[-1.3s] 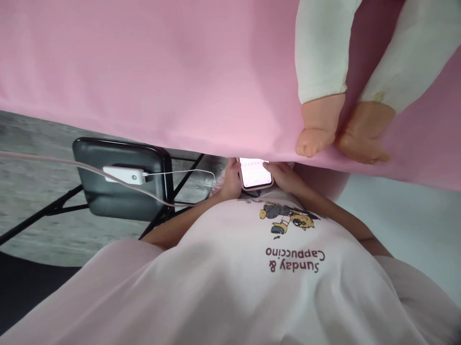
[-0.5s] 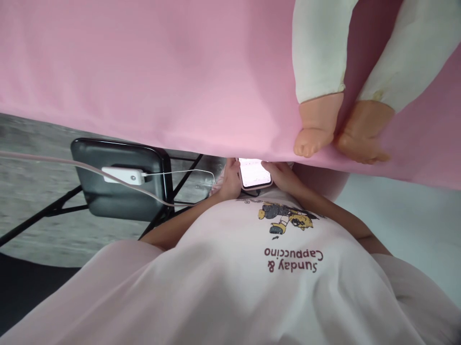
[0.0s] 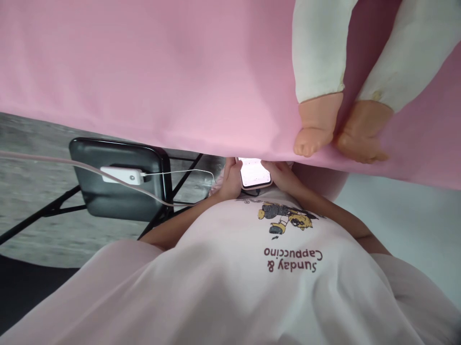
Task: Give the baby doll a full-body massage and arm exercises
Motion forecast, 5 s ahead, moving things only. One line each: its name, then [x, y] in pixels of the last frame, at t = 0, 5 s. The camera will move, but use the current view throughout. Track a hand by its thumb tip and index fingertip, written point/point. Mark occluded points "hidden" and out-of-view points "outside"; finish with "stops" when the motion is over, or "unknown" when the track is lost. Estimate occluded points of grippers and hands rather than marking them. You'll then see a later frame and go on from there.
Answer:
left hand: [242, 158]/[242, 145] [247, 171]/[244, 146]

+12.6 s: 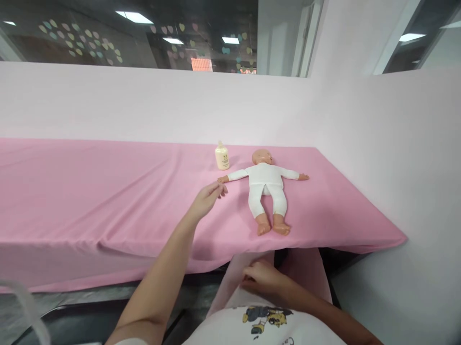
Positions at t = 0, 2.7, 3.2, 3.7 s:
left hand: [223, 186]/[225, 193] [253, 152]/[257, 149] stops

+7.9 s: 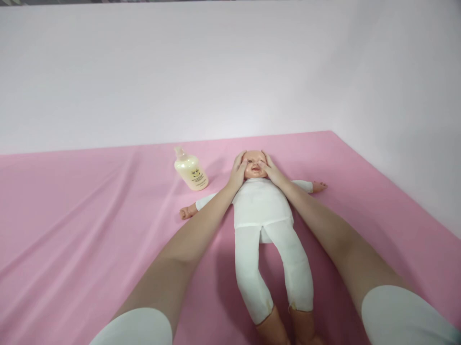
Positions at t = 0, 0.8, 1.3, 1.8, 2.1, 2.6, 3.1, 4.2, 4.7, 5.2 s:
left hand: [246, 158]/[246, 152] [239, 158]/[243, 157] [254, 164]/[245, 150] [246, 158]/[244, 151] [238, 156]/[242, 154] [253, 164]/[249, 151] [245, 161]/[248, 151] [249, 163]/[245, 153] [248, 168]/[241, 154] [245, 166]/[239, 158]

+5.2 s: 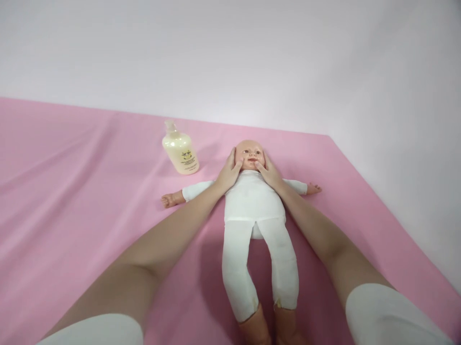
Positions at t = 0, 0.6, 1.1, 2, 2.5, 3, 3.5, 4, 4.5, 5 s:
left hand: [242, 157]/[236, 147] [248, 163]/[236, 145] [249, 163]/[234, 145] [249, 162]/[233, 145] [249, 160]/[233, 145] [242, 154]/[234, 146] [235, 151]/[236, 146] [246, 159]/[235, 145] [248, 170]/[234, 144] [241, 170]/[235, 146]
right hand: [254, 159]/[259, 148] [254, 159]/[260, 145] [257, 157]/[260, 143] [248, 168]/[261, 143] [249, 167]/[260, 143] [254, 166]/[259, 143] [256, 163]/[259, 143] [258, 165]/[261, 145] [255, 170]/[262, 144] [259, 172]/[261, 146]

